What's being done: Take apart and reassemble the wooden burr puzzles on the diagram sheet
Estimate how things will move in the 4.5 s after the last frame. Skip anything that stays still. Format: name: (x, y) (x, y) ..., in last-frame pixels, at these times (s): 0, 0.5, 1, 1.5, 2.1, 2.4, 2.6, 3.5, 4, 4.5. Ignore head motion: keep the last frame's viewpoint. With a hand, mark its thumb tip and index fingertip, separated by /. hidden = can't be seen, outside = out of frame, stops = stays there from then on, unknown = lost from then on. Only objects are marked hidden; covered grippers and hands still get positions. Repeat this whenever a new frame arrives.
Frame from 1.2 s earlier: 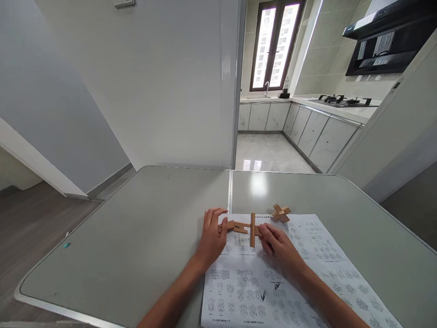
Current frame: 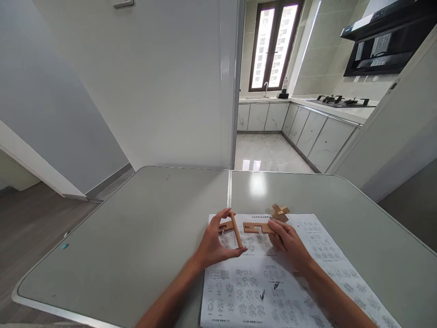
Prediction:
slotted wooden puzzle piece: (236, 232) (230, 230) (229, 235) (231, 236) (233, 237) (231, 238) (232, 239) (232, 243) (233, 243) (233, 247)
notched wooden puzzle piece: (257, 227) (258, 222) (257, 223) (255, 225) (249, 230) (247, 231) (246, 232) (246, 238) (246, 239) (246, 243)
left hand: (245, 251)/(231, 210) (240, 237)/(230, 218) (240, 235)/(229, 234) (237, 232)/(227, 235) (232, 226)/(232, 226) (242, 238)/(238, 226) (244, 243)/(239, 226) (242, 243)/(240, 235) (244, 247)/(241, 237) (248, 250)/(243, 241)
right hand: (269, 221)/(276, 237) (270, 218)/(275, 236) (269, 218)/(274, 236) (266, 220)/(274, 238) (261, 224)/(268, 240) (260, 225)/(266, 242) (258, 226)/(265, 243) (253, 233)/(262, 249) (252, 234)/(263, 250) (249, 238)/(253, 250)

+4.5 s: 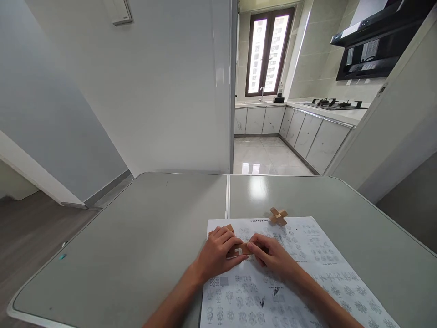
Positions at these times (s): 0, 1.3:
right hand: (248, 244)/(253, 255) (244, 250)/(242, 252)

